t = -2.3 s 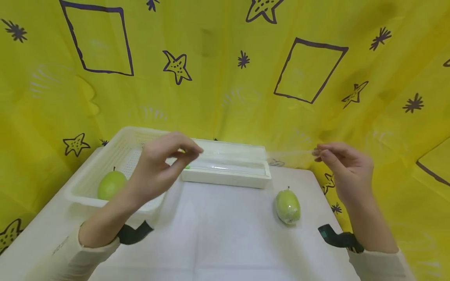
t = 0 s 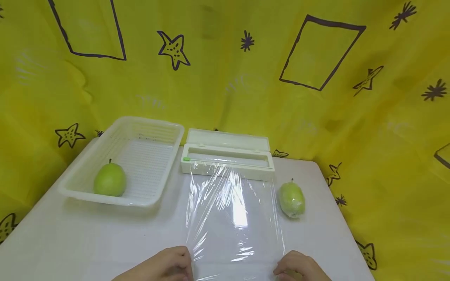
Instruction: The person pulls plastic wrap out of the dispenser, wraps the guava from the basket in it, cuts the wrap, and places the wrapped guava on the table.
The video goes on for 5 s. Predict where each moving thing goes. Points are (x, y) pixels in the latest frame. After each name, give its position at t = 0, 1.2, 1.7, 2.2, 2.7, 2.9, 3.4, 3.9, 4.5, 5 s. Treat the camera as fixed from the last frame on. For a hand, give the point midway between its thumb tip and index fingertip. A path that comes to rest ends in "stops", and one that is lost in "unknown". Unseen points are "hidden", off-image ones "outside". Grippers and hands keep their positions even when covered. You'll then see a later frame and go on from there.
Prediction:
green guava: (110, 180) (110, 180) (110, 180) (110, 180) (110, 180) (110, 180) (110, 180) (109, 178) (108, 167) (115, 160)
left hand: outside outside outside (171, 236) (131, 184) (123, 177) (119, 170) (118, 171) (116, 165) (118, 154)
right hand: (280, 276) (278, 274) (275, 244) (235, 205) (181, 177) (164, 175) (134, 170) (123, 173) (116, 171) (132, 160)

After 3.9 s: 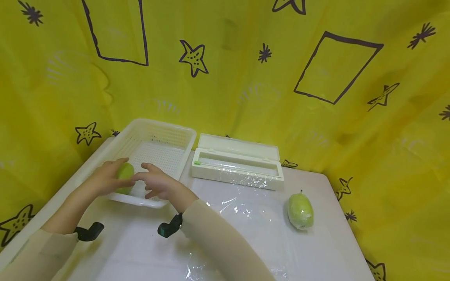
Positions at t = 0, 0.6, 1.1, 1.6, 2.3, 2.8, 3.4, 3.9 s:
green guava: (124, 176) (125, 166) (134, 160) (166, 172) (210, 200) (228, 210) (241, 216) (246, 221)
left hand: (133, 171) (132, 165) (136, 154) (167, 167) (206, 198) (225, 213) (238, 218) (244, 221)
right hand: (138, 173) (132, 170) (150, 161) (186, 162) (220, 197) (238, 208) (250, 214) (255, 219)

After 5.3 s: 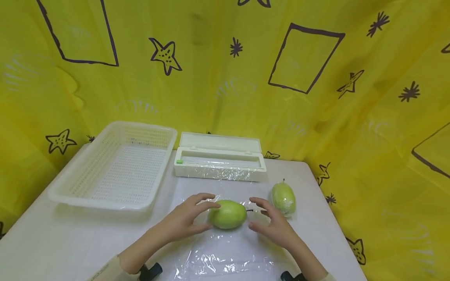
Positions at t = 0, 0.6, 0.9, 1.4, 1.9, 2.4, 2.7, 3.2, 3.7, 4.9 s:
clear plastic wrap sheet: (221, 233) (221, 233) (223, 224) (220, 216) (219, 205) (221, 205) (223, 202) (223, 200) (223, 199) (220, 196)
left hand: (218, 219) (191, 270) (181, 271) (174, 258) (173, 234) (202, 238) (195, 236) (214, 215) (208, 215) (213, 209)
right hand: (252, 213) (257, 264) (262, 269) (269, 258) (272, 237) (267, 229) (266, 222) (262, 209) (254, 203) unknown

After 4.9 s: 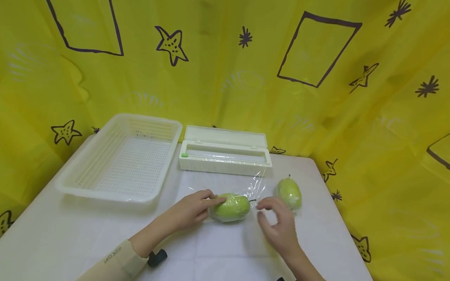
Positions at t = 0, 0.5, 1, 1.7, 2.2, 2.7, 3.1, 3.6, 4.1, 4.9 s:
left hand: (218, 204) (218, 207) (216, 205) (205, 190) unknown

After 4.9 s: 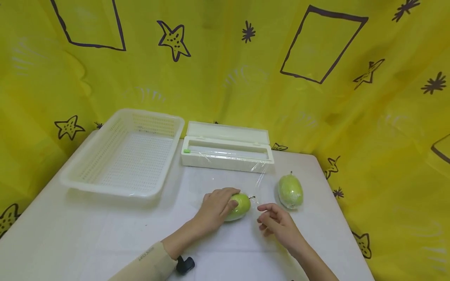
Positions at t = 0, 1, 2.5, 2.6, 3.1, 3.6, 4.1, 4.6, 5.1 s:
green guava: (236, 206) (239, 210) (229, 207) (229, 206) (227, 205) (226, 207) (227, 204) (226, 198) (226, 198)
left hand: (243, 198) (246, 206) (210, 195) (209, 204) (225, 193) (230, 189) (234, 191) (232, 189) (229, 188)
right hand: (262, 211) (255, 204) (236, 209) (236, 208) (233, 206) (230, 208) (230, 204) stops

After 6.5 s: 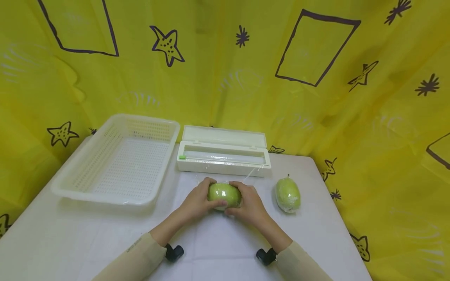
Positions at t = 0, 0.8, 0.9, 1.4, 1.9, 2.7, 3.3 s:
left hand: (225, 192) (216, 194) (219, 198) (223, 194) stops
right hand: (230, 198) (231, 194) (232, 193) (237, 189) (241, 193) (241, 188) (227, 192)

